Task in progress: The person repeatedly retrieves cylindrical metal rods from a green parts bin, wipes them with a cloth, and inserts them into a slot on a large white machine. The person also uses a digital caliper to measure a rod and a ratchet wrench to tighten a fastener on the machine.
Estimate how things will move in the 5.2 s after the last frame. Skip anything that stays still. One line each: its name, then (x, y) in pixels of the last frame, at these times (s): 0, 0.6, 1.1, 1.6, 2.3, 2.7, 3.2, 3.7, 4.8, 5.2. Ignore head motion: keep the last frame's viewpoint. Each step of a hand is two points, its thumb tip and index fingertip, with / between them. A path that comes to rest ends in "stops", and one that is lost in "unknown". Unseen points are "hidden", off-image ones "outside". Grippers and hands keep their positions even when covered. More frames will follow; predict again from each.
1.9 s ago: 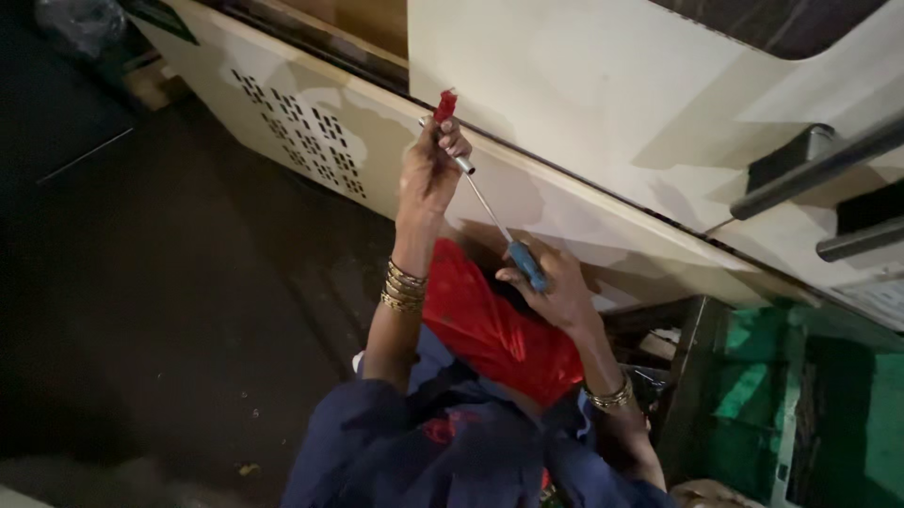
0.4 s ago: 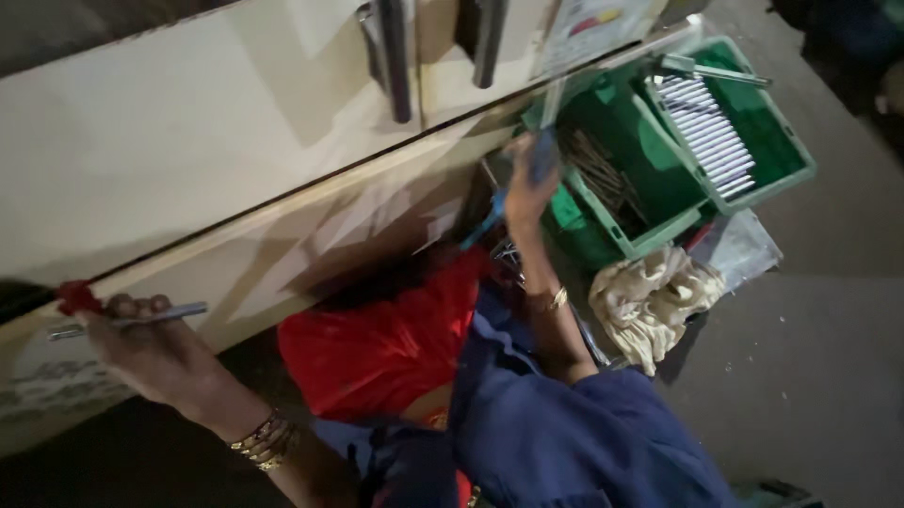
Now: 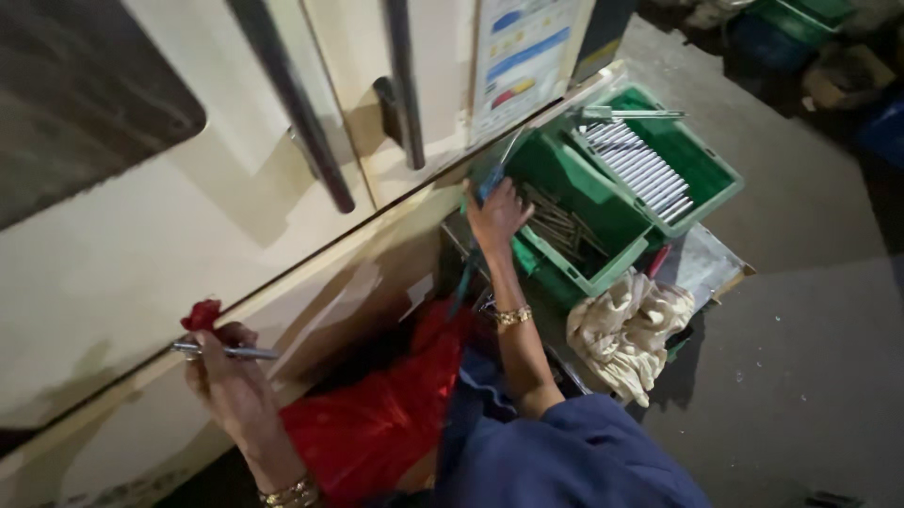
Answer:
blue air blow gun: (492, 181) (490, 209) stops
shiny metal rod: (226, 350) (362, 305) (433, 278) (431, 272) (397, 298) (393, 300) (389, 317) (381, 330) (284, 173) (287, 161)
small red cloth: (203, 315) (363, 271) (448, 267) (445, 255) (396, 278) (393, 279) (390, 292) (381, 304) (275, 78) (311, 97)
digital caliper: (610, 113) (610, 113) (613, 120) (534, 185) (385, 278) (379, 281) (384, 295) (379, 309) (610, 133) (609, 131)
white sliding machine door with window and handle: (155, 198) (155, 198) (155, 198) (155, 198) (155, 198) (155, 198) (155, 198) (155, 198) (177, 216) (155, 223)
left hand: (201, 336)/(209, 315) (341, 287)/(369, 296) (435, 277)/(447, 297) (420, 277)/(428, 285) (384, 300)/(399, 296) (383, 303)/(395, 290) (381, 314)/(378, 292) (374, 337)/(385, 314) (286, 136)/(283, 121) (291, 138)/(312, 147)
right hand: (466, 184)/(507, 179) (621, 122)/(650, 92) (605, 137)/(621, 121) (559, 208)/(568, 178) (438, 292)/(433, 240) (433, 294)/(426, 240) (431, 312)/(424, 246) (430, 320)/(424, 252) (597, 142)/(606, 130) (572, 177)/(597, 157)

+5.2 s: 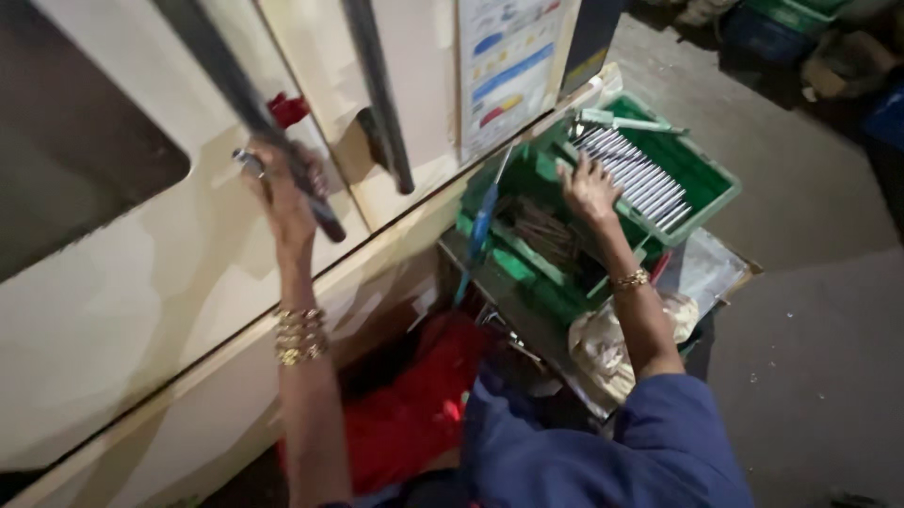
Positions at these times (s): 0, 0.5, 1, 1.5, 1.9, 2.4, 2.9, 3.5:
shiny metal rod: (268, 172) (279, 180) (159, 251) (28, 335) outside outside stops
small red cloth: (287, 109) (281, 112) (149, 169) (3, 227) outside outside outside outside
white sliding machine door with window and handle: (148, 240) (118, 259) (16, 322) outside outside outside outside outside
left hand: (269, 150)/(292, 157) (253, 144)/(284, 127) (116, 223)/(142, 169) outside outside outside outside outside
right hand: (561, 171)/(585, 149) (556, 179)/(571, 149) (567, 182)/(592, 146) (347, 222)/(341, 208) (146, 182)/(136, 190) (72, 116)/(61, 117) (59, 70)/(53, 74) (54, 58)/(70, 81)

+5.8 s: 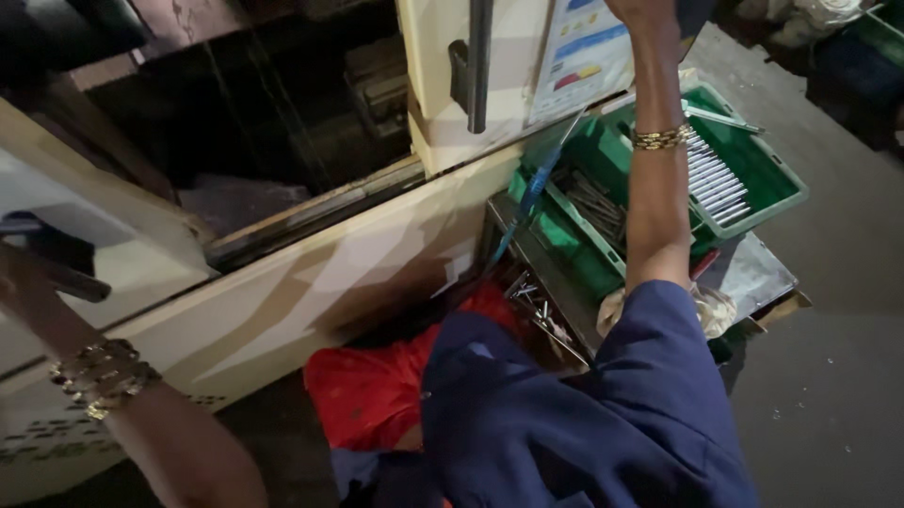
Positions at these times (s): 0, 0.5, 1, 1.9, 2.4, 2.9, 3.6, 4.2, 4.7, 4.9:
shiny metal rod: hidden (130, 221) (280, 173) (360, 144) (440, 279) (455, 279) (561, 295) (554, 293) (582, 294) (608, 281)
small red cloth: hidden hidden hidden hidden (414, 231) (460, 254) (570, 292) (565, 278) (591, 279) (619, 267)
white sliding machine door with window and handle: (71, 254) (188, 224) (331, 205) (508, 110) (509, 147) stops
off-white rag: (710, 310) (710, 310) (710, 310) (710, 310) (710, 310) (710, 310) (697, 332) (686, 328) (670, 339) (672, 331)
dull metal rod: hidden hidden hidden hidden hidden (757, 274) (731, 315) hidden hidden hidden
left hand: outside/(4, 193) (79, 205)/(120, 206) (245, 152)/(274, 162) (369, 130)/(345, 110) (435, 249)/(426, 237) (461, 265)/(460, 264) (563, 298)/(566, 311) (556, 288)/(560, 303) (582, 282)/(593, 292) (608, 276)/(619, 280)

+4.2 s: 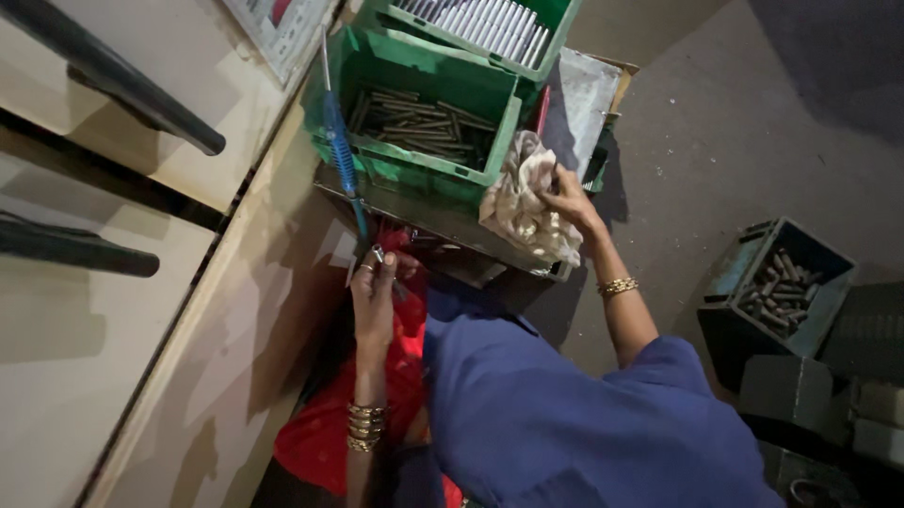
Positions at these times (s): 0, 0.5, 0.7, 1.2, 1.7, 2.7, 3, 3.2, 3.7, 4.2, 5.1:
shiny metal rod: (386, 268) (408, 253) (415, 234) (397, 204) (419, 235) (544, 33) (536, 54) (535, 55) (528, 58) stops
small red cloth: (394, 237) (417, 222) (428, 201) (419, 169) (432, 196) (222, 290) (225, 288) (225, 289) (234, 286) (247, 282) (264, 285)
left hand: (391, 255)/(407, 261) (410, 233)/(428, 232) (423, 218)/(438, 211) (421, 195)/(424, 170) (430, 226)/(426, 199) (263, 297)/(230, 281) (263, 298)/(237, 284) (261, 297)/(238, 284) (265, 295)/(244, 279) (273, 293)/(256, 279) (287, 300)/(274, 283)
right hand: (533, 192)/(534, 171) (525, 175)/(527, 181) (525, 156)/(528, 161) (501, 176)/(495, 161) (432, 219)/(417, 200) (530, 43)/(547, 42) (525, 38)/(548, 31) (539, 36)/(541, 9) (528, 43)/(523, 28) (528, 40)/outside (537, 152)/(542, 151)

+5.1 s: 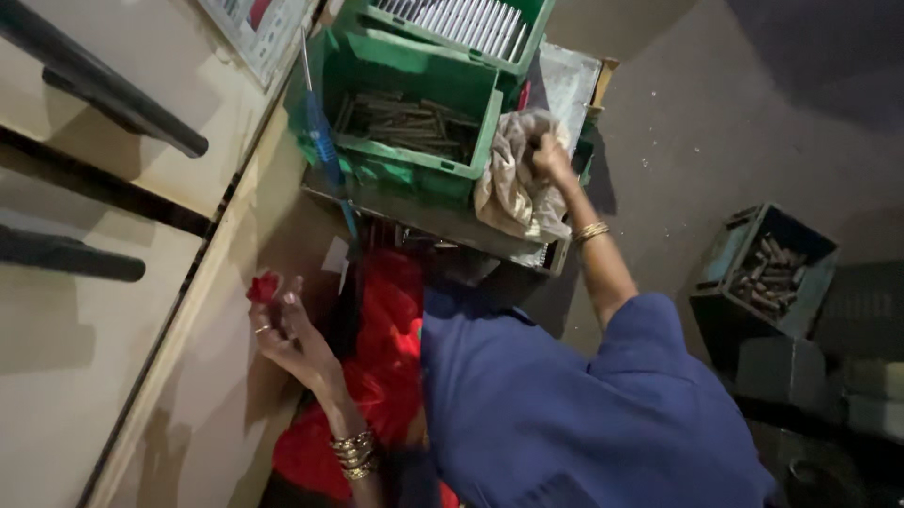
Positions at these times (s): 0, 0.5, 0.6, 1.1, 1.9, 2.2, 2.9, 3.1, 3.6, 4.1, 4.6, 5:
small red cloth: (263, 288) (243, 296) (246, 292) (184, 297) (217, 276) (295, 245) outside outside outside outside outside outside
white sliding machine door with window and handle: (71, 317) (71, 317) (71, 317) (71, 317) (71, 317) (71, 317) (71, 317) outside outside outside outside outside
off-white rag: (520, 176) (516, 180) (517, 178) (517, 187) (515, 176) (497, 209) (497, 209) (497, 209) (497, 209) (497, 209) (497, 209) hidden
dull metal rod: hidden hidden hidden hidden (584, 109) (478, 120) (302, 183) (289, 193) (303, 181) (247, 273) outside outside
left hand: (287, 301)/(273, 285) (267, 303)/(253, 287) (269, 301)/(258, 287) (216, 307)/(201, 290) (241, 288)/(229, 269) (307, 263)/(309, 250) outside outside outside outside outside outside
right hand: (526, 141)/(531, 140) (512, 193)/(521, 160) (510, 192)/(522, 174) (535, 161)/(549, 156) (565, 113)/(572, 103) (512, 101)/(485, 101) (299, 187)/(289, 184) (284, 199)/(267, 196) (320, 176)/(314, 183) (259, 278)/(229, 271) outside outside

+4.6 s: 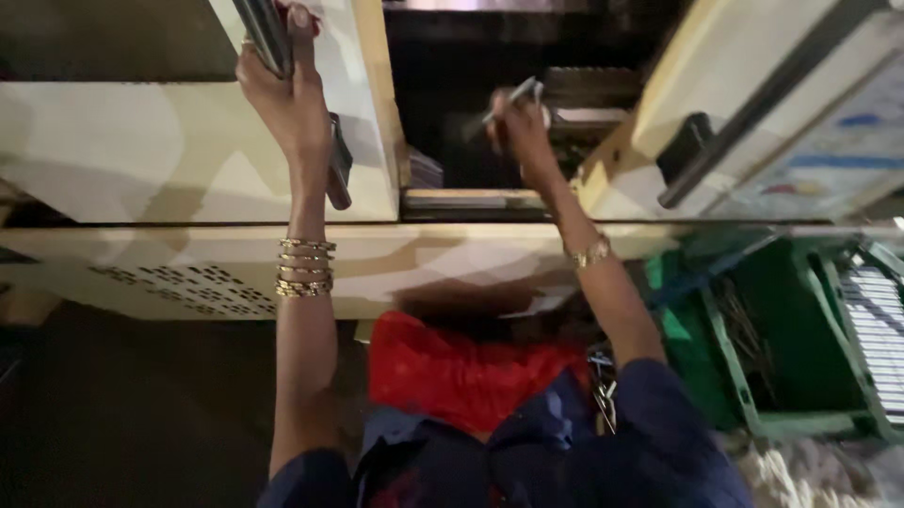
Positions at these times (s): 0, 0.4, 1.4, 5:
small red cloth: (308, 24) (230, 16) (218, 22) (623, 75)
white sliding machine door with window and handle: (177, 127) (129, 72) (130, 47) (522, 113)
dull metal rod: (506, 106) outside outside hidden
left hand: (298, 14)/(304, 29) (243, 15)/(244, 25) (227, 19)/(225, 25) (645, 78)/(625, 95)
right hand: (501, 100)/(494, 115) outside outside (903, 102)/outside

